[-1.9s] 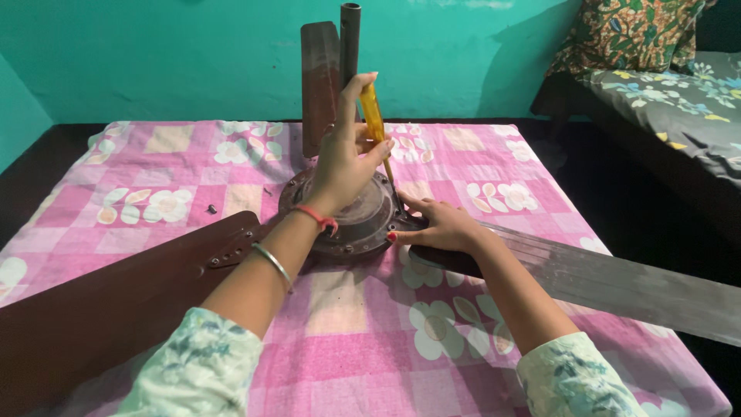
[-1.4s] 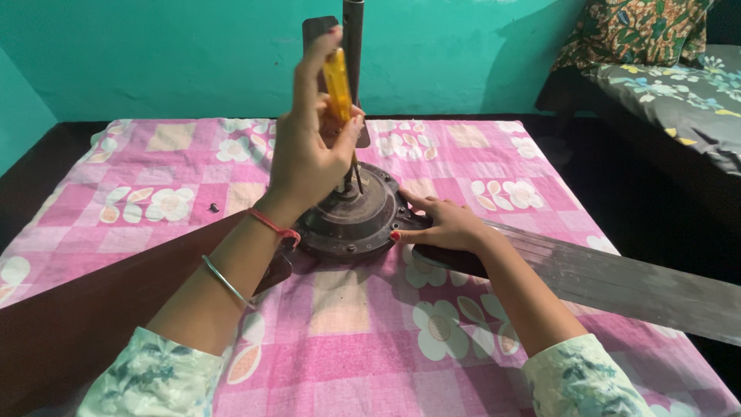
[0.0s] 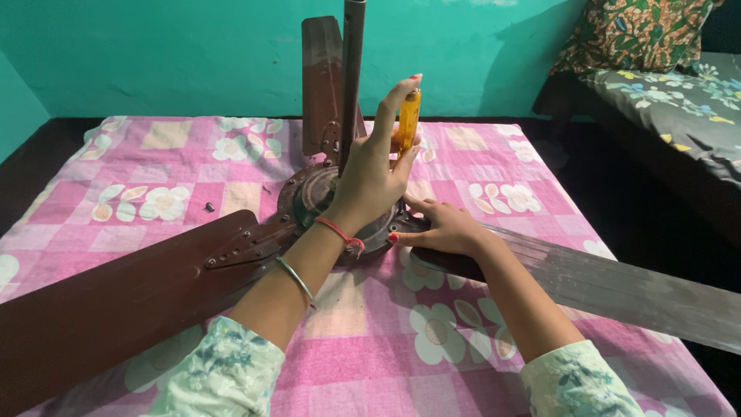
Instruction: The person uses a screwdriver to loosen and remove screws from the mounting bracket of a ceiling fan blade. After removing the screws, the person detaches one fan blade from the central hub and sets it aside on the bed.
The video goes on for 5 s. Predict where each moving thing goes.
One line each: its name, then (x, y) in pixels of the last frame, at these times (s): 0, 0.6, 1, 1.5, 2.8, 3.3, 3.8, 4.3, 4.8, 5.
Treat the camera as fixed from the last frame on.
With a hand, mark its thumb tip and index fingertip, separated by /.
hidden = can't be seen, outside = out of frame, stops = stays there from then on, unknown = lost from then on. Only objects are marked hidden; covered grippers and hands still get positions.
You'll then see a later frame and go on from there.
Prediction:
yellow-handled screwdriver: (406, 134) (423, 125) (435, 124) (417, 127) (433, 130) (424, 126) (412, 126) (416, 131) (407, 125) (419, 129)
left hand: (421, 145)/(411, 81) (433, 131)/(439, 68) (452, 128)/(456, 66) (430, 134)/(431, 68) (446, 131)/(456, 69) (434, 133)/(444, 68) (429, 134)/(429, 69) (433, 137)/(437, 72) (417, 130)/(408, 59) (434, 134)/(432, 72)
right hand: (395, 243)/(403, 193) (395, 243)/(401, 190) (394, 242)/(409, 210) (396, 243)/(408, 207) (393, 242)/(421, 232) (401, 261)/(411, 208) (428, 281)/(416, 212) (426, 282)/(414, 214) (394, 227)/(399, 193) (392, 228)/(395, 197)

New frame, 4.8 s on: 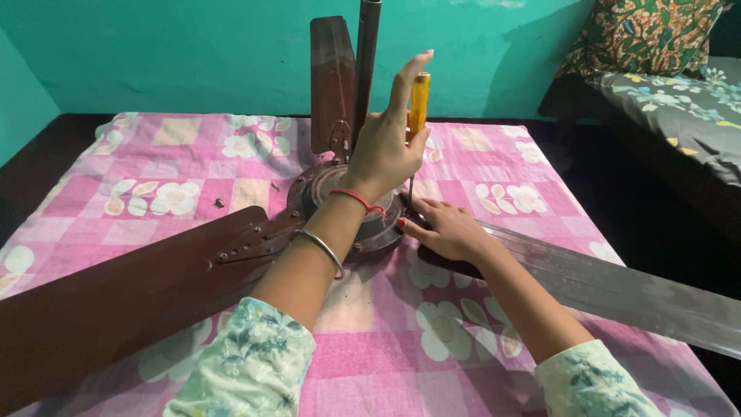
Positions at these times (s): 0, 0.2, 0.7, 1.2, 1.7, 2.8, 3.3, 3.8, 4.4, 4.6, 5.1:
yellow-handled screwdriver: (417, 124) (429, 127) (433, 129) (424, 127) (442, 129) (439, 130) (435, 132) (423, 126) (442, 121) (448, 126) (436, 125)
brown metal fan blade: (602, 287) (601, 287) (606, 289) (609, 290) (606, 288) (611, 289) (615, 294) (620, 299) (616, 307) (610, 304) (612, 302)
left hand: (427, 129)/(420, 59) (444, 133)/(443, 72) (455, 134)/(448, 73) (448, 128)/(446, 66) (458, 122)/(472, 72) (460, 131)/(460, 77) (445, 136)/(451, 74) (443, 138)/(437, 67) (453, 121)/(462, 65) (470, 129)/(476, 74) (458, 123)/(461, 67)
right hand: (402, 225)/(407, 192) (400, 226)/(403, 196) (400, 227)/(405, 196) (400, 227)/(409, 205) (400, 227)/(405, 213) (399, 226)/(402, 211) (433, 282)/(431, 206) (435, 278)/(421, 211) (402, 239)/(412, 196) (401, 237)/(403, 207) (400, 238)/(406, 202)

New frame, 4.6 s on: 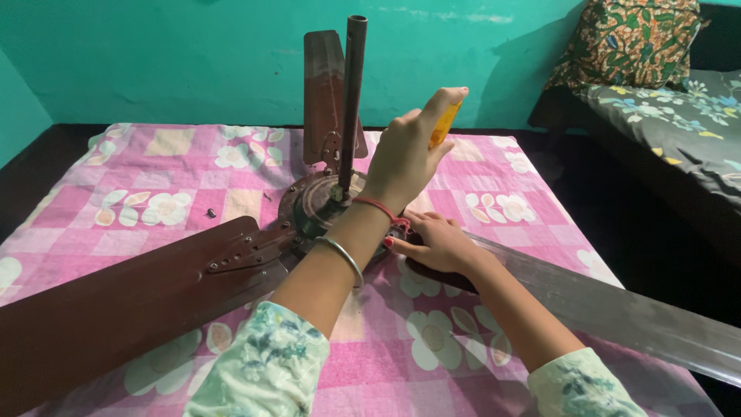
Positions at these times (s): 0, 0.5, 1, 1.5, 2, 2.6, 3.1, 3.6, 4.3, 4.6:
yellow-handled screwdriver: (437, 139) (425, 137) (425, 140) (428, 141) (415, 138) (437, 134) (403, 137) (414, 133) (415, 139) (416, 139)
brown metal fan blade: (596, 312) (598, 309) (597, 311) (596, 309) (601, 311) (600, 310) (602, 312) (595, 309) (582, 271) (580, 264)
left hand: (458, 142)/(462, 89) (446, 135)/(447, 83) (434, 136)/(445, 88) (451, 140)/(449, 88) (440, 138)/(427, 84) (447, 139)/(450, 87) (414, 132)/(408, 78) (427, 133)/(427, 78) stops
right hand: (393, 247)/(394, 217) (391, 248)/(397, 212) (391, 259)/(399, 207) (395, 256)/(407, 208) (395, 248)/(399, 204) (397, 249)/(400, 218) (395, 248)/(401, 203) (412, 283)/(422, 202) (449, 300)/(436, 213) (471, 295)/(443, 208)

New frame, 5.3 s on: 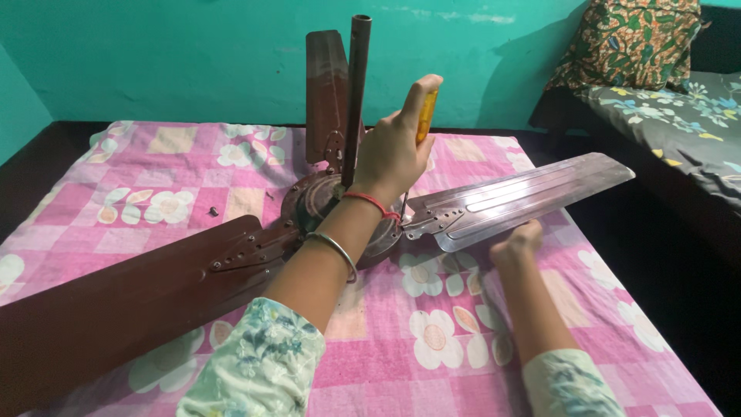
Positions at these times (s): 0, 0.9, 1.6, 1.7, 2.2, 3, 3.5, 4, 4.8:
left hand: (433, 135)/(434, 80) (429, 133)/(430, 73) (438, 127)/(448, 78) (437, 130)/(447, 80) (437, 128)/(442, 72) (446, 130)/(454, 79) (429, 126)/(433, 73) (433, 133)/(440, 76) (448, 130)/(452, 85)
right hand: (533, 211)/(527, 198) (460, 215)/(452, 210) stops

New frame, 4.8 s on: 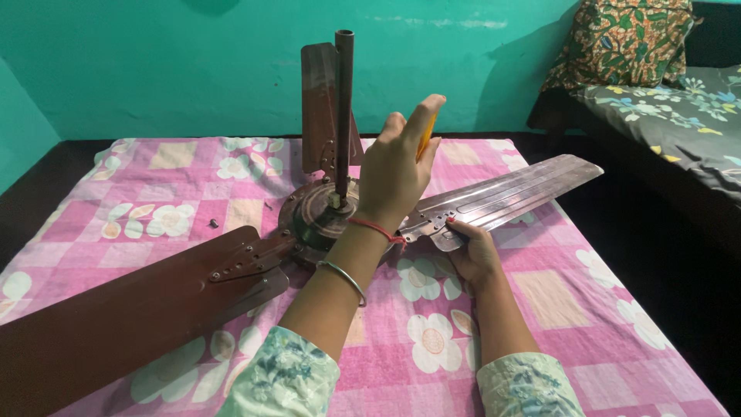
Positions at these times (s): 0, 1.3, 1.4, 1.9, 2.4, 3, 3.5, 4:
yellow-handled screwdriver: (421, 151) (419, 152) (412, 152) (403, 141) (408, 142) (405, 148) (403, 144) (402, 141)
left hand: (437, 139)/(438, 96) (434, 148)/(433, 93) (429, 143)/(423, 82) (417, 136)/(412, 74) (425, 138)/(416, 76) (422, 144)/(411, 89) (418, 137)/(407, 82) (415, 136)/(407, 82)

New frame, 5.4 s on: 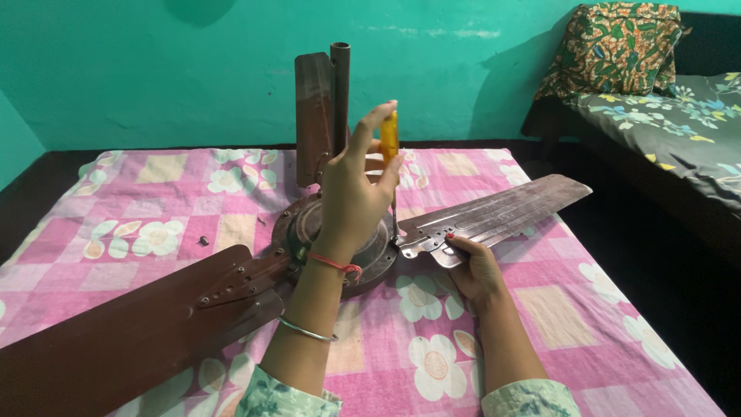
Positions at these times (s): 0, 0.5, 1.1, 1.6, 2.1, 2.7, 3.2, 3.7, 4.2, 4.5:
left hand: (406, 154)/(391, 103) (418, 164)/(407, 110) (421, 165)/(405, 108) (409, 154)/(400, 99) (414, 162)/(401, 108) (409, 159)/(397, 100) (411, 160)/(398, 106) (418, 162)/(397, 104) (411, 153)/(401, 97) (408, 152)/(396, 103)

